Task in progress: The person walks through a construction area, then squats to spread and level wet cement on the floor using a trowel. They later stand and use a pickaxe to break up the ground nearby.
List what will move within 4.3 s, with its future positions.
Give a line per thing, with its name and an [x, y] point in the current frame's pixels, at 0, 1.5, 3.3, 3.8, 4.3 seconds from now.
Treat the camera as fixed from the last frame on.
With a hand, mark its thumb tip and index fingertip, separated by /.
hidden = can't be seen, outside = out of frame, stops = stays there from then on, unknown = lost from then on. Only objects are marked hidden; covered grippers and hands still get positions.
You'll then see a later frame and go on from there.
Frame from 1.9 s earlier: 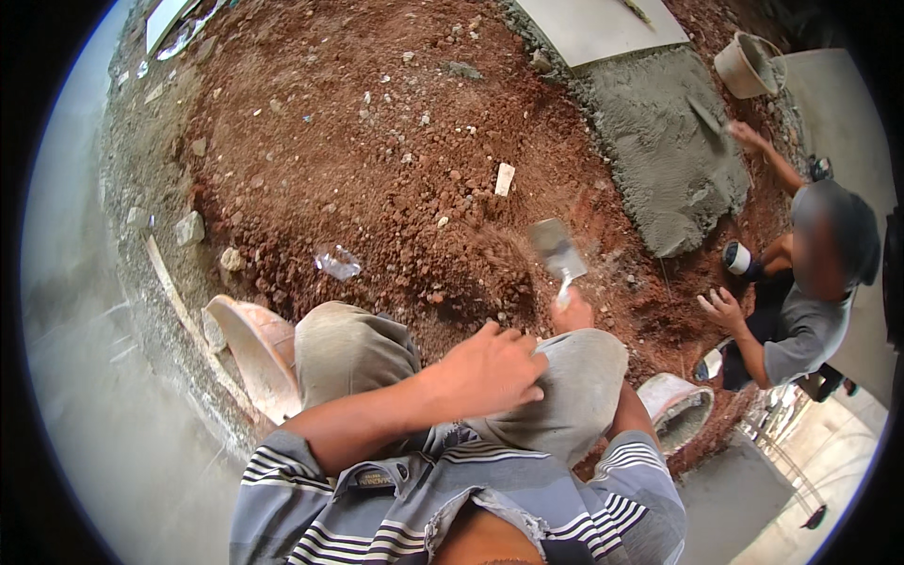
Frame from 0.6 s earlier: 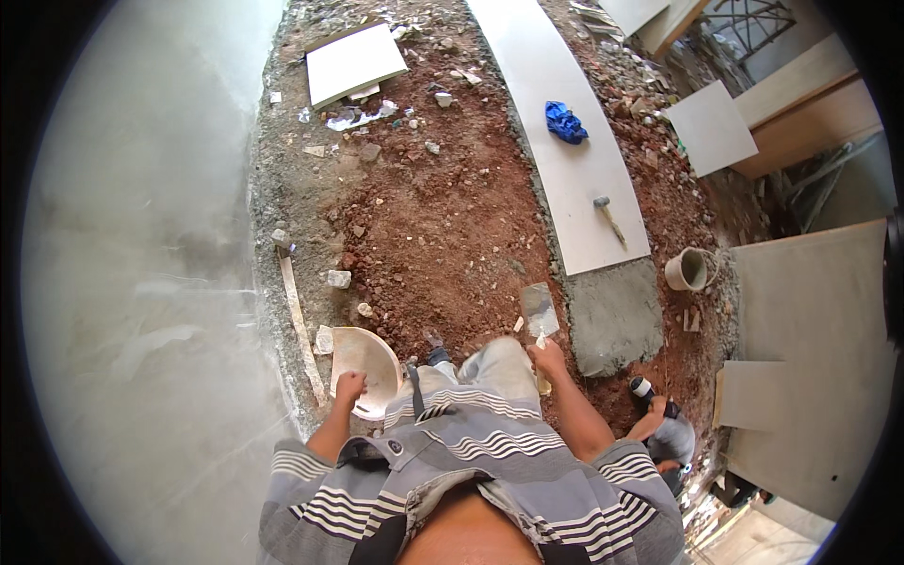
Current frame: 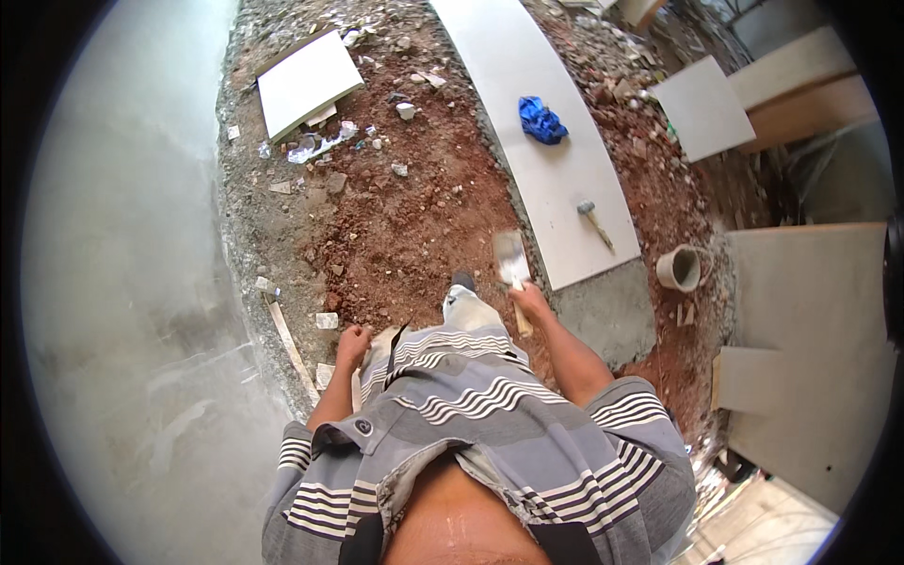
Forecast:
metal trowel with wooden handle: [514, 271] [326, 64] [320, 36] hidden hidden
left hand: [370, 329]/[369, 338] [304, 239]/[306, 253] [312, 31]/[311, 37] outside outside
right hand: [511, 291]/[512, 292] [361, 115]/[375, 112] [462, 33]/[465, 37] [435, 2]/[436, 8] outside

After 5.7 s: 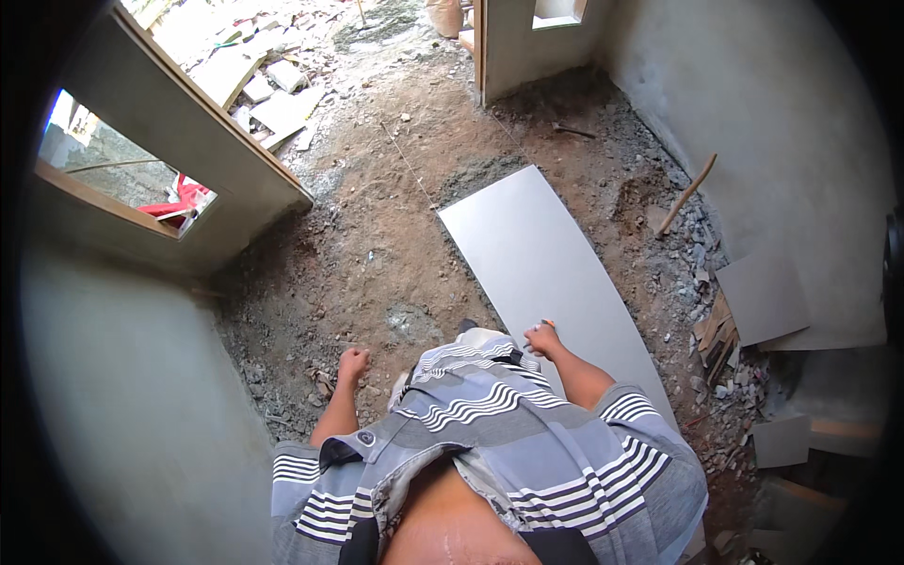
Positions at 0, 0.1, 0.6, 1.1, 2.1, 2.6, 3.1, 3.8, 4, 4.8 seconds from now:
hoe with long wooden handle: [685, 198] [685, 198] [685, 198] [685, 198] [685, 198] [685, 198] [685, 192] [654, 178] [624, 168] [393, 181]
left hand: [366, 347]/[366, 354] [359, 351]/[362, 358] [342, 272]/[341, 278] [353, 109]/[352, 115] [502, 85]/[497, 87] [601, 94]/[594, 96] [588, 86]/[581, 86] [624, 111]/[621, 110] [634, 124]/[631, 119] [581, 155]/[579, 152]
right hand: [524, 334]/[527, 336] [516, 304]/[518, 307] [502, 243]/[503, 247] [476, 198]/[475, 204] [554, 165]/[550, 171] [645, 171]/[637, 180] [702, 185]/[693, 185] [643, 150]/[641, 150] [609, 131]/[607, 135] [401, 151]/[403, 147]

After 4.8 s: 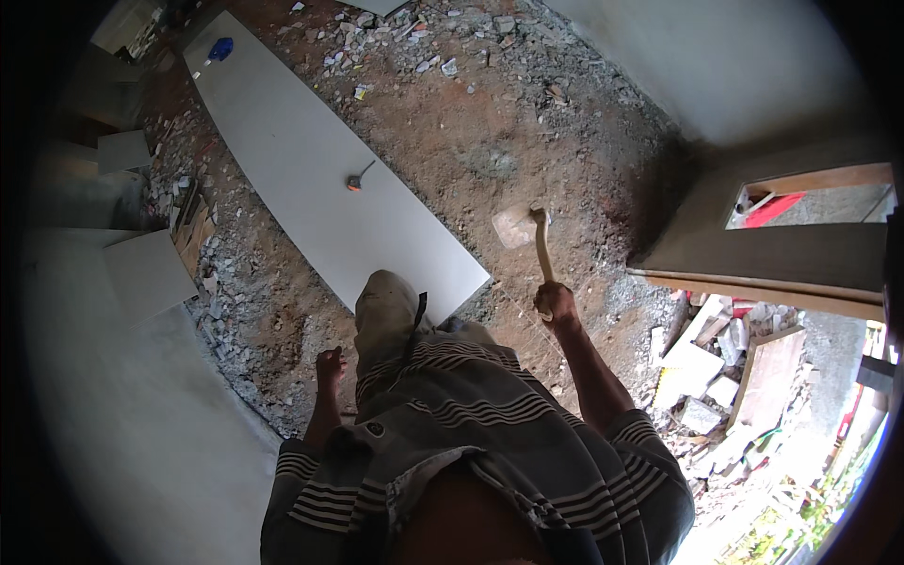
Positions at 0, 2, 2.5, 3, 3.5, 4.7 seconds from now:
hoe with long wooden handle: [544, 258] [418, 1] outside outside outside outside
left hand: [339, 348]/[342, 354] [325, 84]/[326, 87] [254, 53]/[258, 58] [252, 32]/[255, 36] [248, 30]/[248, 32] outside
right hand: [544, 283]/[544, 288] outside outside outside outside outside

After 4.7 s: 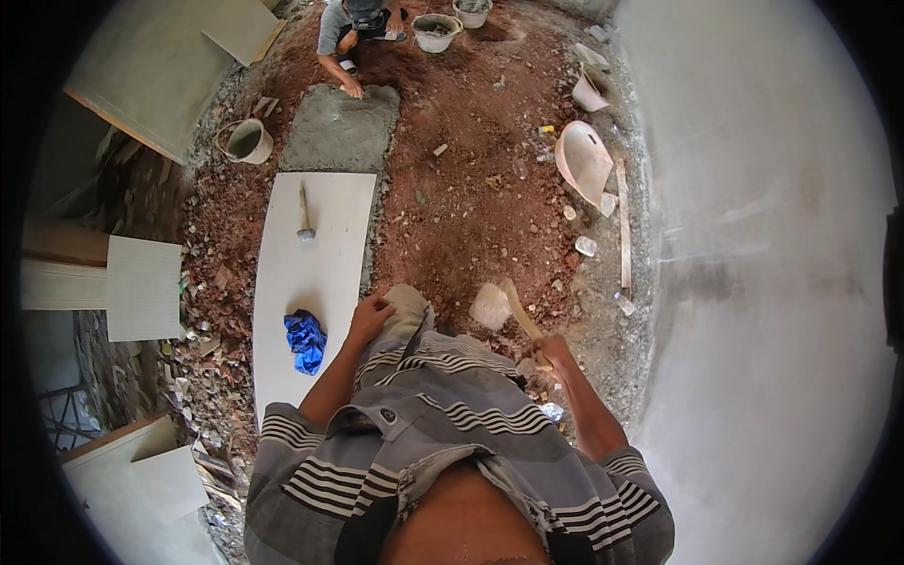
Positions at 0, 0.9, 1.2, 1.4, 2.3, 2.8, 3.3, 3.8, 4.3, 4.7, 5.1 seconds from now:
hoe with long wooden handle: [525, 322] [468, 155] [477, 157] [491, 150] [494, 135] [487, 131] [494, 172] [454, 125] [489, 170] [440, 96] [452, 103]
left hand: [394, 308]/[387, 307] [468, 158]/[478, 172] [509, 161]/[503, 174] [535, 154]/[518, 159] [523, 169]/[515, 177] [521, 173]/[514, 182] [539, 194]/[535, 206] [500, 170]/[495, 180] [535, 205]/[529, 218] [476, 145]/[472, 154] [491, 153]/[487, 161]
right hand: [533, 342]/[531, 347] [471, 179]/[474, 189] [480, 179]/[482, 186] [491, 168]/[493, 174] [487, 141]/[492, 144] [481, 141]/[486, 143] [490, 187]/[498, 190] [453, 138]/[457, 138] [483, 179]/[489, 181] [435, 104]/[439, 102] [447, 110]/[450, 107]

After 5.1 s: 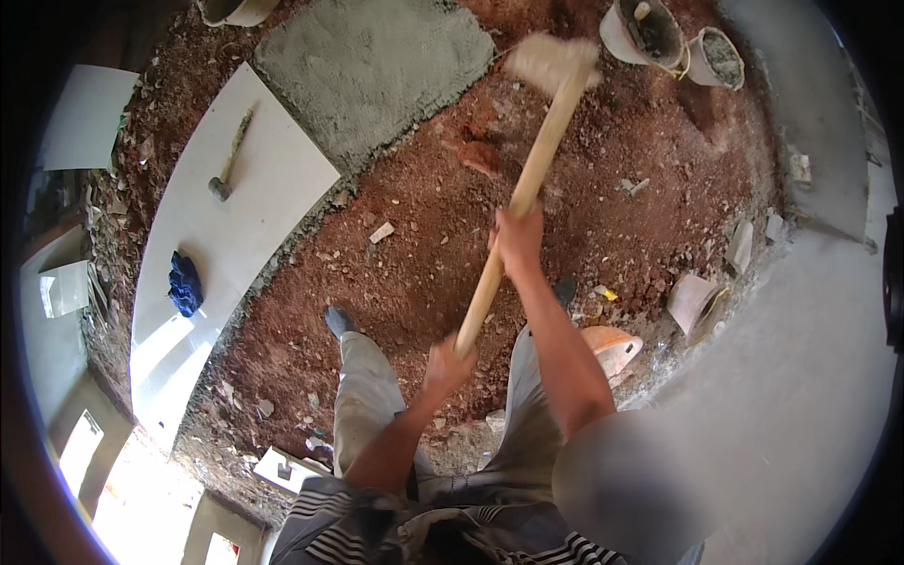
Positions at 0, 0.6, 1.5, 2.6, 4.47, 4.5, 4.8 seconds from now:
hoe with long wooden handle: [524, 198] [503, 191] [497, 193] [494, 216] [519, 156] [518, 163] [536, 167]
left hand: [474, 349]/[462, 343] [470, 360]/[459, 355] [476, 346]/[465, 339] [457, 366]/[445, 354] [490, 286]/[482, 279] [490, 299]/[482, 292] [484, 313]/[477, 305]
right hand: [499, 210]/[512, 203] [477, 219]/[489, 212] [479, 204]/[493, 197] [470, 226]/[483, 219] [506, 154]/[518, 152] [503, 165]/[515, 163] [513, 177]/[527, 171]

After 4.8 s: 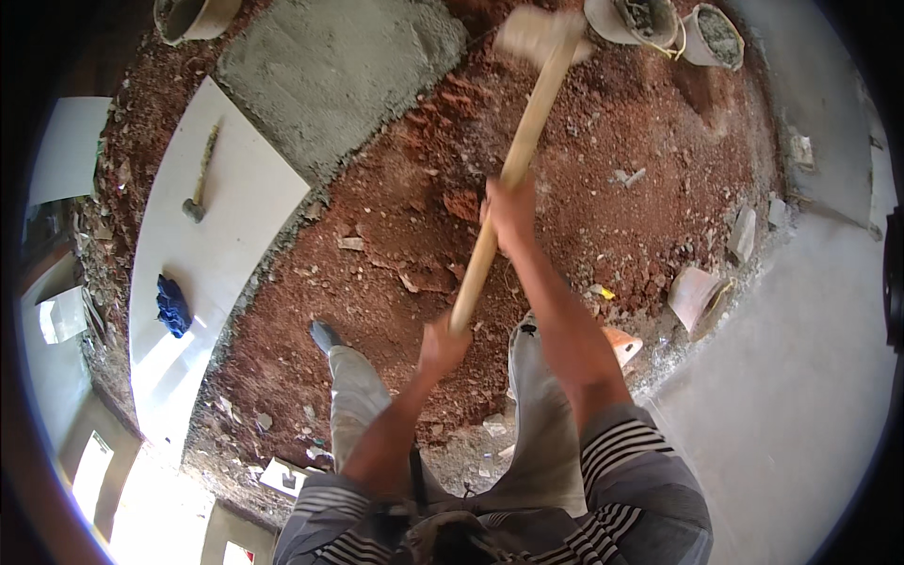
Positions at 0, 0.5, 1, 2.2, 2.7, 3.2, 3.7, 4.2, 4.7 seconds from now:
hoe with long wooden handle: [517, 167] [519, 180] [526, 209] [478, 265] [588, 169] [475, 335] [616, 257] [447, 397] [483, 255]
left hand: [467, 330]/[459, 320] [478, 342]/[466, 326] [483, 364]/[469, 348] [458, 425]/[447, 417] [523, 310]/[512, 297] [433, 479]/[423, 470] [534, 383]/[525, 364] [410, 519]/[400, 506] [455, 401]/[442, 386]
right hand: [491, 179]/[507, 172] [495, 183]/[511, 172] [506, 215]/[512, 212] [461, 277]/[475, 268] [566, 166]/[575, 168] [449, 347]/[467, 337] [592, 254]/[601, 253] [429, 395]/[440, 392] [468, 259]/[474, 263]

